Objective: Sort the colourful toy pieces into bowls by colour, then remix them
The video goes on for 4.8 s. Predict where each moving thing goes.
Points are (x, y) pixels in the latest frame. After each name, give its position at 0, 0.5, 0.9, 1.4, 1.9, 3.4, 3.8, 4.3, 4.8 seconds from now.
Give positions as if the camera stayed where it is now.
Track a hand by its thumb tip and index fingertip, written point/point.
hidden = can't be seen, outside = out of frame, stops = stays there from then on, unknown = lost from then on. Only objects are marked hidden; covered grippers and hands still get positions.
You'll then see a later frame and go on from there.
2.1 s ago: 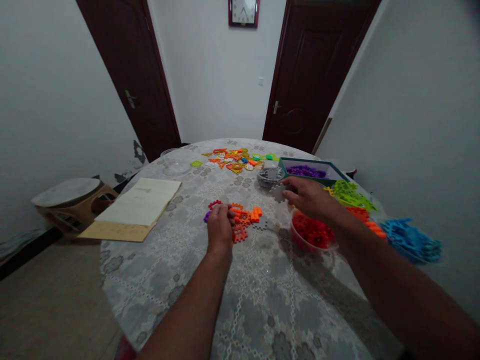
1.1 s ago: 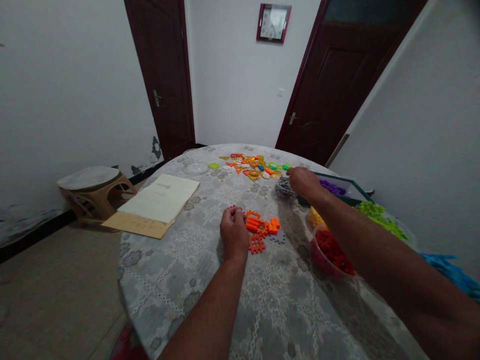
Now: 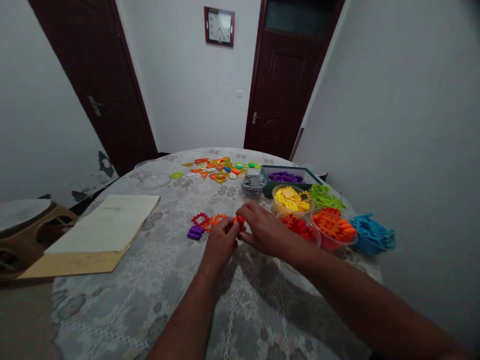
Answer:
orange ribbed block: (240, 219) (317, 211) (324, 218) hidden hidden hidden hidden hidden hidden
orange ribbed block: hidden (260, 239) (260, 236) (264, 239) (268, 244) (271, 247) (282, 262) (340, 220) hidden
left hand: (243, 221)/(244, 227) (263, 241)/(261, 246) (263, 239)/(259, 237) (266, 240)/(263, 237) (269, 245)/(265, 244) (272, 249)/(268, 238) (283, 268)/(277, 262) (269, 241)/(263, 243) (210, 214)/(207, 213)
right hand: (241, 231)/(238, 221) (321, 212)/(316, 204) (331, 218)/(324, 217) (323, 226)/(317, 224) (312, 230)/(311, 222) (301, 253)/(292, 239) (288, 269)/(282, 258) (338, 219)/(332, 212) (332, 232)/(326, 228)

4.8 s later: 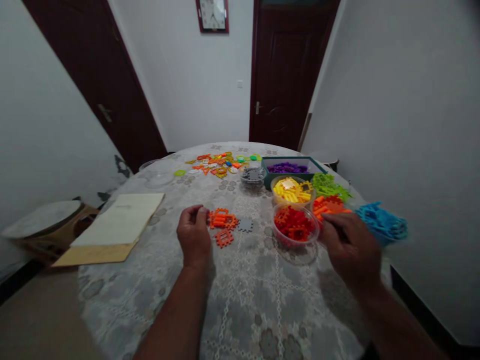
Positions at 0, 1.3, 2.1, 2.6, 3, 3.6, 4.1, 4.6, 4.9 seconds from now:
orange ribbed block: (219, 220) (219, 220) (219, 220) (219, 220) (219, 220) (219, 220) (225, 240) (226, 219) (280, 212)
orange triangular toothed frame: hidden hidden hidden hidden (226, 224) (212, 220) (209, 219) (213, 219) (215, 219)
purple ribbed block: hidden (215, 239) hidden hidden (214, 217) hidden hidden hidden hidden
left hand: (203, 209)/(202, 208) (217, 214)/(214, 208) (231, 217)/(228, 215) (229, 215)/(225, 210) (223, 214)/(221, 209) (210, 214)/(205, 208) (207, 213)/(202, 206) (212, 212)/(209, 203) (213, 213)/(210, 204)
right hand: (324, 222)/(318, 218) (223, 242)/(224, 220) (237, 230)/(229, 216) (234, 226)/(227, 213) (228, 234)/(226, 207) (244, 222)/(236, 208) (226, 244)/(222, 234) (233, 227)/(226, 205) (285, 219)/(285, 197)

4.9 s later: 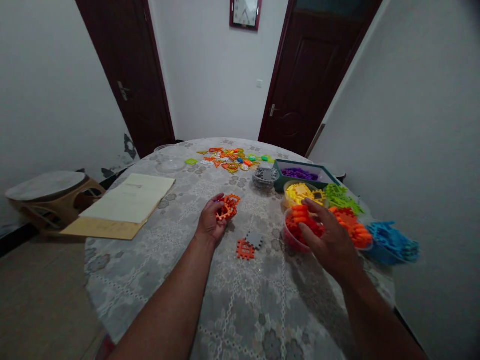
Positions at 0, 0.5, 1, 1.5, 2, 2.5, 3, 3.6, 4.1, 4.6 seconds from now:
grey toothed tile: (254, 240) (254, 240) (254, 240) (254, 240) (254, 240) (254, 240) (249, 241) (243, 242) (241, 241) (257, 190)
orange ribbed block: (301, 214) (325, 219) (328, 198) (349, 218) hidden hidden hidden hidden hidden hidden
right hand: (302, 222)/(304, 201) (325, 227)/(327, 208) (329, 203)/(330, 186) (350, 225)/(341, 209) (346, 214)/(342, 210) (337, 228)/(327, 220) (245, 253)/(247, 235) (254, 252)/(250, 247) (249, 249)/(245, 236) (264, 195)/(261, 188)

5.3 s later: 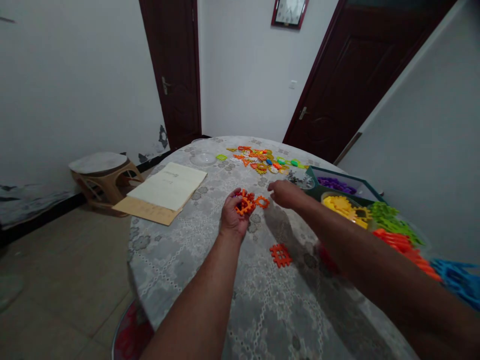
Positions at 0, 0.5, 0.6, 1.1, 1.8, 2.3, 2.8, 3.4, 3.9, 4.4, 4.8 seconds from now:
orange square toothed tile: (281, 255) (281, 255) (281, 255) (281, 255) (285, 254) (286, 265) (352, 246) hidden hidden hidden hidden
orange toothed frame: (262, 202) (260, 209) (262, 216) (360, 238) hidden hidden hidden hidden hidden hidden hidden
orange toothed tile: hidden hidden hidden hidden hidden hidden hidden (302, 236) (313, 241) (359, 236) hidden
orange triangular toothed frame: (245, 206) (245, 205) (246, 205) (269, 218) (275, 222) (275, 222) (276, 224) (292, 240) (299, 248) (298, 245) (297, 245)
left hand: (244, 198)/(239, 190) (246, 198)/(240, 190) (247, 198)/(241, 190) (271, 210)/(267, 200) (278, 214)/(273, 202) (275, 203)/(274, 204) (277, 210)/(275, 205) (299, 226)/(292, 213) (308, 232)/(301, 219) stops
right hand: (272, 195)/(270, 192) (261, 212)/(264, 204) (265, 220)/(267, 213) (361, 249)/(355, 227) (297, 275)/(285, 255) (292, 279)/(283, 262) (345, 255)/(353, 240) (324, 264)/(321, 247) (313, 262)/(310, 244) (363, 251)/(368, 236) (365, 249)/(363, 234)

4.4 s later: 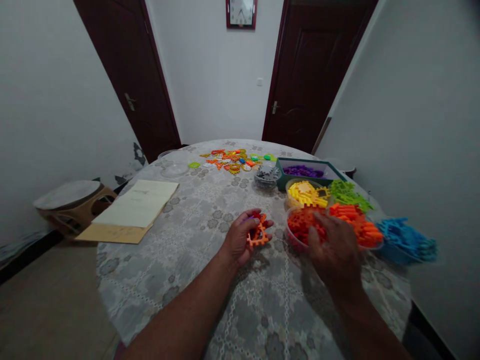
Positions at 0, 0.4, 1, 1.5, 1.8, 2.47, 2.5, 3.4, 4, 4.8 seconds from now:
orange triangular toothed frame: (259, 236) (258, 236) (262, 239) (311, 219) (308, 219) hidden hidden hidden hidden hidden
small orange toothed piece: hidden hidden hidden (266, 232) (266, 231) (271, 238) (271, 241) (304, 221) hidden hidden
purple ribbed block: (251, 219) (252, 218) (252, 226) (251, 232) (252, 230) (257, 235) (258, 236) (255, 231) (267, 240) (294, 240)
red toothed frame: hidden hidden hidden (261, 221) (261, 221) (273, 227) (274, 228) (271, 227) (278, 240) (279, 250)
left hand: (261, 220)/(259, 212) (263, 222)/(260, 213) (265, 217)/(266, 216) (258, 223)/(264, 215) (255, 223)/(265, 213) (262, 228)/(273, 214) (263, 229)/(274, 215) (259, 224)/(270, 215) (270, 232)/(283, 220) (278, 240)/(294, 228)
right hand: (311, 229)/(313, 215) (316, 227)/(314, 214) (277, 251)/(266, 244) (323, 226)/(316, 218) (323, 231)/(314, 224) (285, 248)/(273, 234) (283, 248)/(271, 236) (315, 235)/(301, 222) (281, 249)/(276, 230) (295, 249)/(296, 233)

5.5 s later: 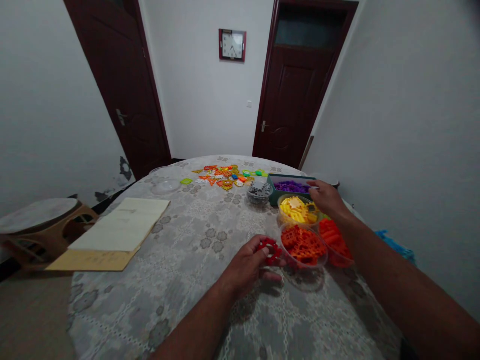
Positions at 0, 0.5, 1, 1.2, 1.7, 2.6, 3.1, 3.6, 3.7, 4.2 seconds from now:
red toothed frame: (270, 251) (275, 260) (287, 271) (287, 272) (282, 268) (274, 262) (237, 241) hidden hidden hidden
clear bowl of red pieces: (303, 248) (303, 248) (303, 248) (303, 248) (302, 246) (226, 242) (215, 243) (239, 240) (240, 239) (236, 237)
left hand: (273, 248)/(274, 246) (276, 249)/(274, 234) (285, 258)/(286, 244) (288, 261)/(285, 242) (289, 275)/(289, 253) (217, 257)/(210, 254) (205, 253)/(199, 252) (227, 237)/(221, 245) (227, 234)/(223, 243) (214, 230)/(221, 238)
right hand: (311, 188)/(307, 182) (280, 266)/(271, 250) (297, 269)/(286, 262) (296, 269)/(287, 260) (321, 239)/(315, 230) (284, 260)/(275, 255) (246, 238)/(241, 229) (257, 233)/(247, 226) (258, 231)/(248, 225) (257, 228)/(247, 225)

